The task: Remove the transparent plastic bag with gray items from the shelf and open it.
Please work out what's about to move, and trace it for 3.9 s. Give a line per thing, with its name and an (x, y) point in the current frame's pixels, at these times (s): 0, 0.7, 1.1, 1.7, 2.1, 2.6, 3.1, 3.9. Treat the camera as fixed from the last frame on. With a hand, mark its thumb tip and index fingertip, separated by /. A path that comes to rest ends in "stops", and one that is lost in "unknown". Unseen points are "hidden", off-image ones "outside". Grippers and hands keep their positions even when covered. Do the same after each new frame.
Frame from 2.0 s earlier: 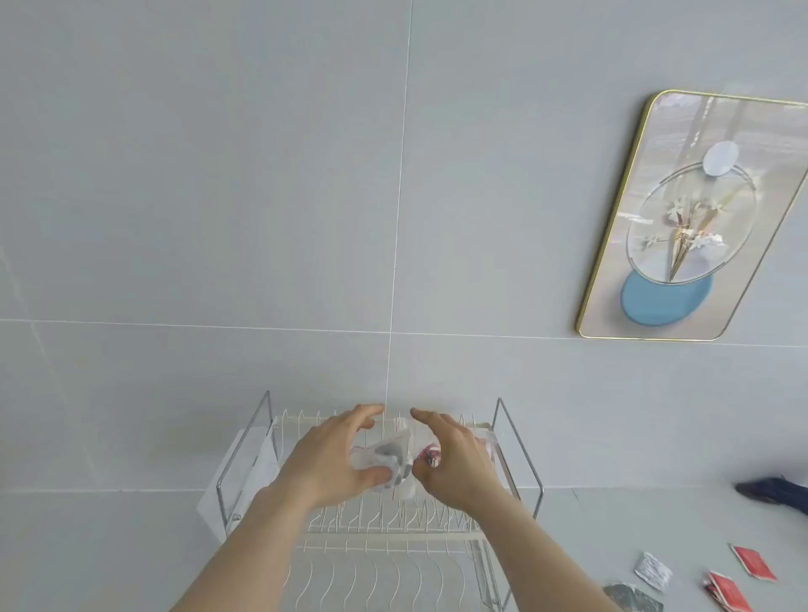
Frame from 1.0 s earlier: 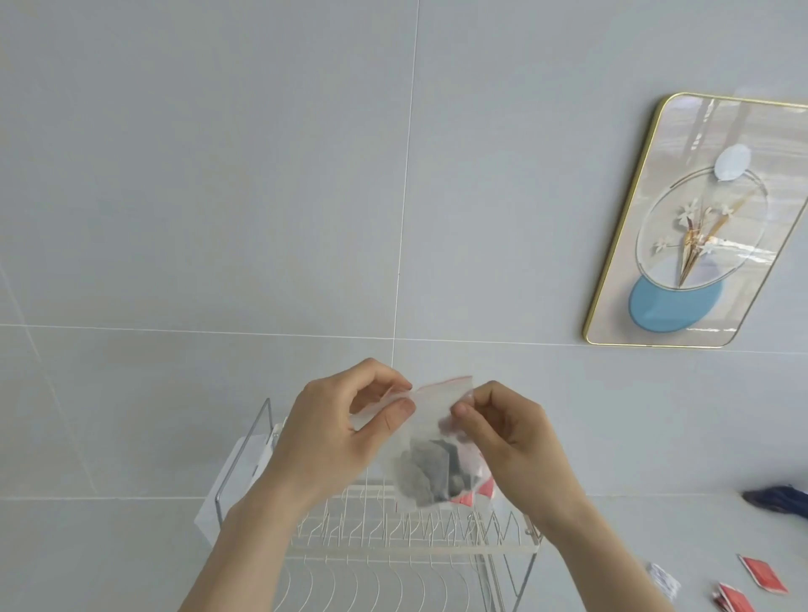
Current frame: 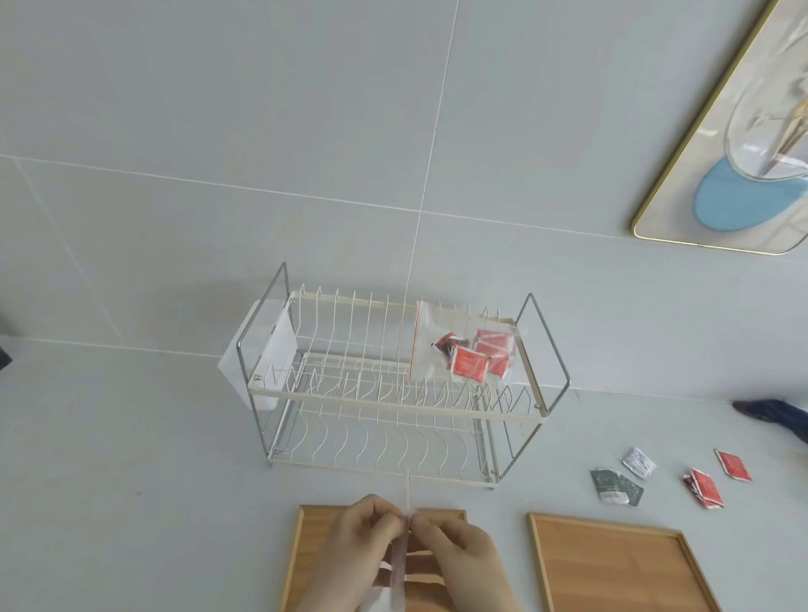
clear zip bag for gray packets: (396, 562) (406, 554) (392, 572) (453, 540) (395, 476) (432, 523) (418, 536) (419, 533)
pile of gray and white packets: hidden hidden (385, 589) (413, 555) (425, 515) (467, 520) (424, 532) (369, 568)
left hand: (404, 527)/(407, 537) (393, 528)/(396, 541) (346, 534)/(347, 544) (430, 585)/(422, 523) (444, 532)/(425, 514) (375, 513)/(332, 455) (390, 538)/(399, 513) (379, 524)/(388, 517)
right hand: (412, 526)/(398, 536) (410, 533)/(407, 547) (456, 539)/(458, 554) (485, 447)/(476, 468) (426, 570)/(417, 528) (489, 531)/(482, 528) (455, 519)/(441, 508) (468, 514)/(463, 515)

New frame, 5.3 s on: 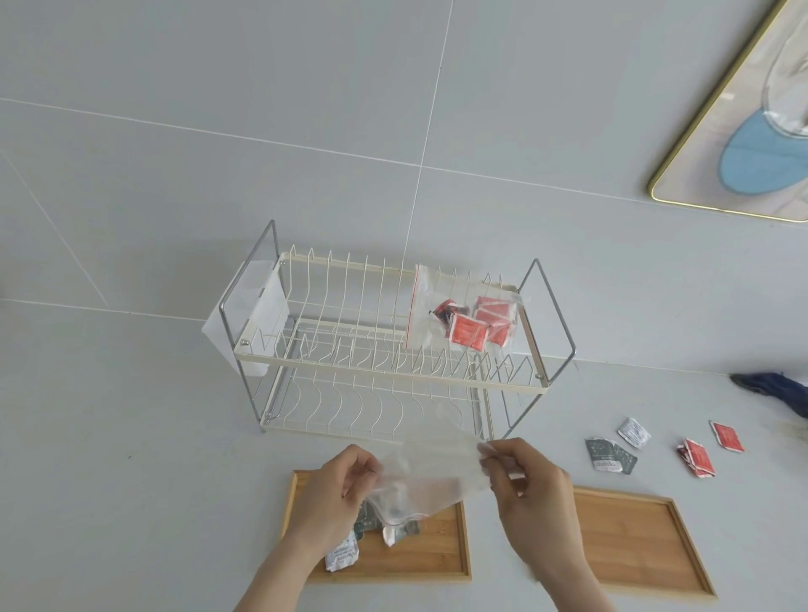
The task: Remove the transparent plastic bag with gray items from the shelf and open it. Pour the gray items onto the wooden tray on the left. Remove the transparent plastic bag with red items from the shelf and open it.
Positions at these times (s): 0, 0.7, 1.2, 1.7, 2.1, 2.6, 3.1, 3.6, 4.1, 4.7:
clear zip bag for gray packets: (427, 477) (384, 477) (304, 478) (190, 507) (170, 513) stops
clear zip bag for red packets: (462, 313) (462, 313) (462, 313) (462, 313) (462, 313) (462, 313) (462, 313) (465, 306) (459, 279) (470, 441)
pile of red packets: (475, 323) (475, 323) (475, 323) (475, 323) (475, 323) (475, 323) (475, 323) (470, 316) (455, 301) (463, 471)
left hand: (371, 476)/(379, 478) (334, 497)/(329, 500) (234, 502)/(217, 513) (109, 573)/(101, 545) (147, 528)/(135, 502) (389, 431)/(390, 419) (448, 281)/(441, 270) (420, 298)/(428, 293) (447, 251)/(460, 252) (473, 370)/(487, 383)
right hand: (487, 468)/(475, 461) (455, 481)/(446, 475) (379, 485)/(381, 476) (257, 500)/(263, 479) (255, 496)/(267, 457) (387, 435)/(385, 417) (484, 300)/(484, 288) (462, 322)/(462, 298) (484, 276)/(477, 275) (498, 379)/(482, 390)

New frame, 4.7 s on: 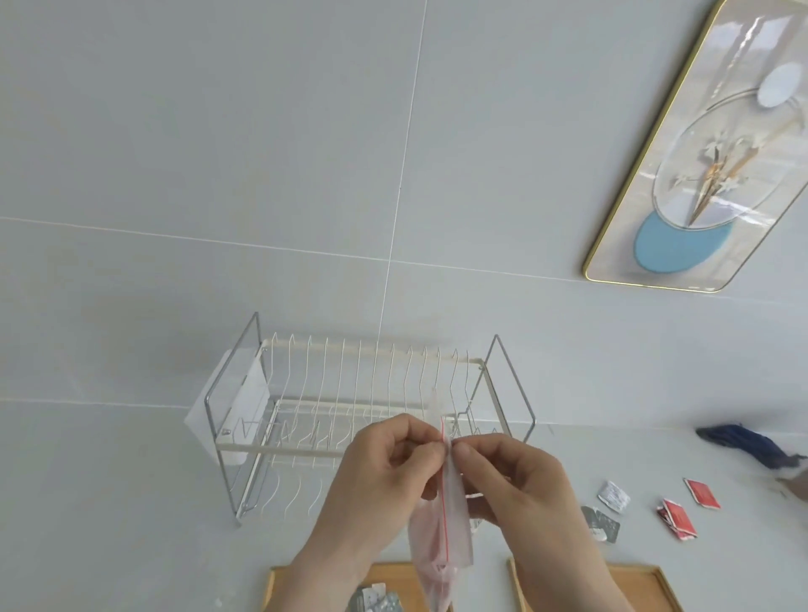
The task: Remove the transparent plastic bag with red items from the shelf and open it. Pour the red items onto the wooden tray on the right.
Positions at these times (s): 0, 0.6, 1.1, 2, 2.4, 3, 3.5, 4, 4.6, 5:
clear zip bag for red packets: (441, 517) outside outside outside outside outside outside (471, 597) (564, 521) (642, 559)
pile of red packets: (436, 549) outside hidden hidden hidden outside outside outside (577, 563) (652, 585)
left hand: (438, 448)/(449, 461) (405, 576)/(417, 578) (396, 576)/(404, 582) (396, 611)/(395, 590) (383, 610)/(388, 605) (382, 600)/outside (330, 591)/(330, 606) outside/(449, 523) (626, 596)/(598, 561) (652, 574)/(604, 533)
right hand: (459, 456)/(445, 468) (416, 581)/(394, 588) (404, 593)/(379, 593) (391, 601)/outside (397, 606)/outside (402, 590)/(391, 594) (451, 584)/(439, 594) (509, 530)/(506, 543) outside/(603, 579) (700, 606)/(688, 578)

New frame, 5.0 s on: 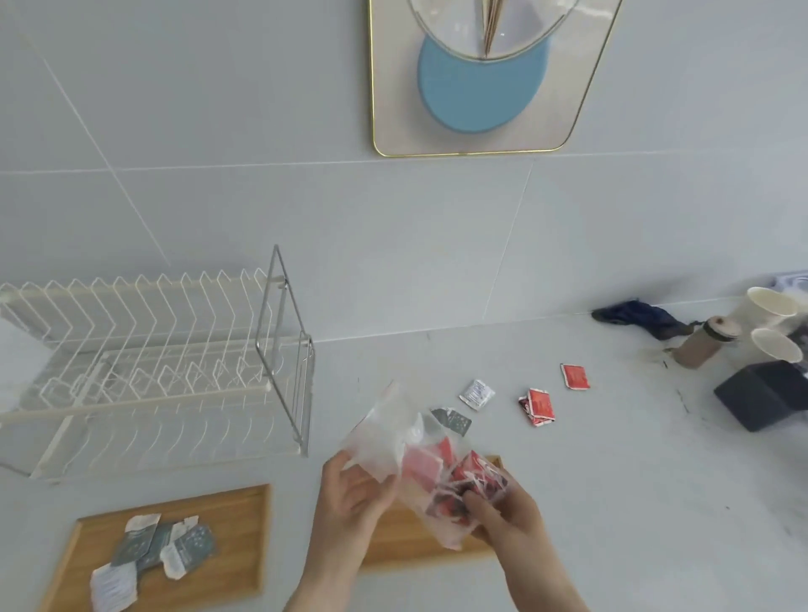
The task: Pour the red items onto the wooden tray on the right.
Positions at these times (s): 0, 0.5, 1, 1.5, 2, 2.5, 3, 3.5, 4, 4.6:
clear zip bag for red packets: (423, 464) (467, 488) (467, 473) (476, 476) (472, 470) (479, 455) (489, 440) (441, 470) (299, 514) outside
pile of red packets: (452, 482) (471, 491) (456, 486) (449, 508) (456, 496) (457, 508) (457, 496) stops
left hand: (402, 484)/(371, 447) (470, 511)/(442, 444) (432, 479)/(431, 483) (434, 478)/(445, 478) (431, 470)/(432, 474) (435, 467)/(436, 474) (450, 449)/(436, 435) (412, 482)/(400, 461) (244, 537)/(223, 514) outside
right hand: (463, 504)/(457, 478) (515, 485)/(496, 472) (509, 452)/(505, 450) (492, 472)/(494, 435) (519, 453)/(508, 444) (523, 436)/(517, 424) (555, 413)/(545, 406) (499, 471)/(492, 469) (364, 506)/(363, 502) (87, 573)/(76, 557)

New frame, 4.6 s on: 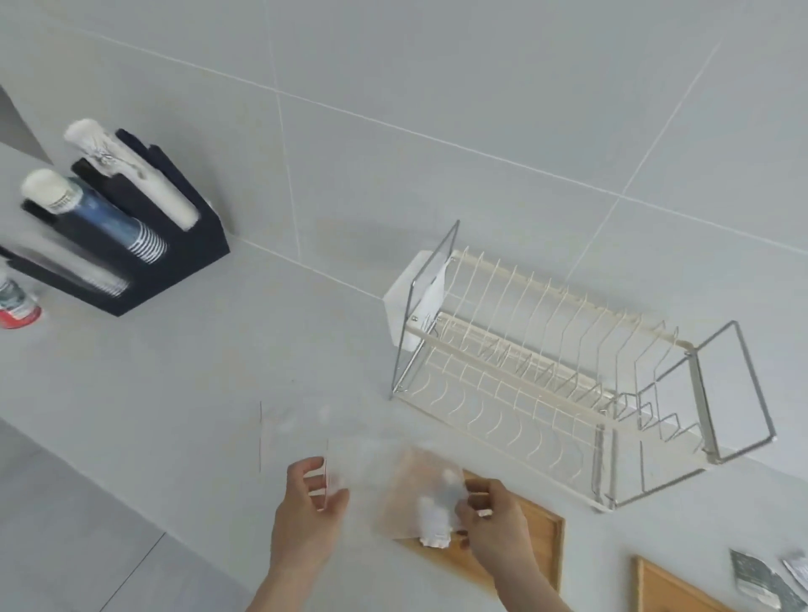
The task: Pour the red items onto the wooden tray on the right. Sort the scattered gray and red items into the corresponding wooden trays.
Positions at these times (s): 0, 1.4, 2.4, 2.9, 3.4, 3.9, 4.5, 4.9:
clear zip bag for red packets: (394, 490) hidden hidden hidden hidden hidden (313, 441) (313, 441)
small bunch of gray packets: (757, 578) (757, 578) (775, 583) (730, 562) (693, 552) (590, 546) (472, 514) (474, 518)
gray and white packet: (797, 568) (797, 568) (788, 576) (796, 570) (750, 580) (706, 574) (516, 532) (513, 534)
left hand: (344, 493)/(324, 464) (556, 524)/(555, 478) (798, 583)/outside (761, 570)/(757, 554) (713, 568)/(720, 552) (589, 564)/(594, 539) (462, 519)/(460, 490) (457, 568)/(478, 537)
right hand: (462, 513)/(461, 495) outside/(644, 589) outside/(802, 564) outside (771, 589)/(769, 553) (727, 588)/(717, 569) (526, 546)/(536, 522) (509, 579)/(501, 528)

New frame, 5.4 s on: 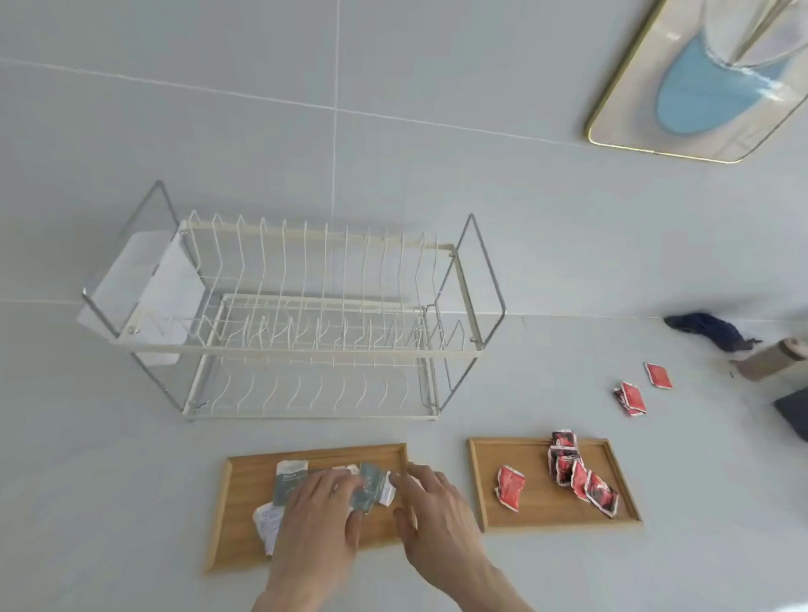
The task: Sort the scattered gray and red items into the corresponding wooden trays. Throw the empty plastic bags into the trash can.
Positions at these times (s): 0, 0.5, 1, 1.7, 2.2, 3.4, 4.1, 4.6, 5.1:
small stack of red packets: (630, 399) (630, 399) (630, 399) (632, 412) (602, 418) (556, 470) (551, 471) (551, 471) hidden
single red packet: (658, 376) (658, 376) (658, 376) (656, 394) (635, 437) (596, 477) hidden hidden hidden
left hand: (357, 527)/(366, 494) (593, 463)/(598, 452) (653, 405)/(635, 391) (641, 415)/(637, 394) (623, 417)/(610, 399) (593, 503)/(582, 456) (541, 456)/(519, 401) (302, 489)/(297, 460) (20, 544)/outside
right hand: (400, 522)/(389, 489) (631, 459)/(620, 454) (688, 410)/(684, 401) (667, 402)/(666, 405) (661, 440)/(658, 428) (603, 512)/(587, 479) (578, 453)/(583, 404) (365, 486)/(389, 463) (171, 504)/(181, 480)

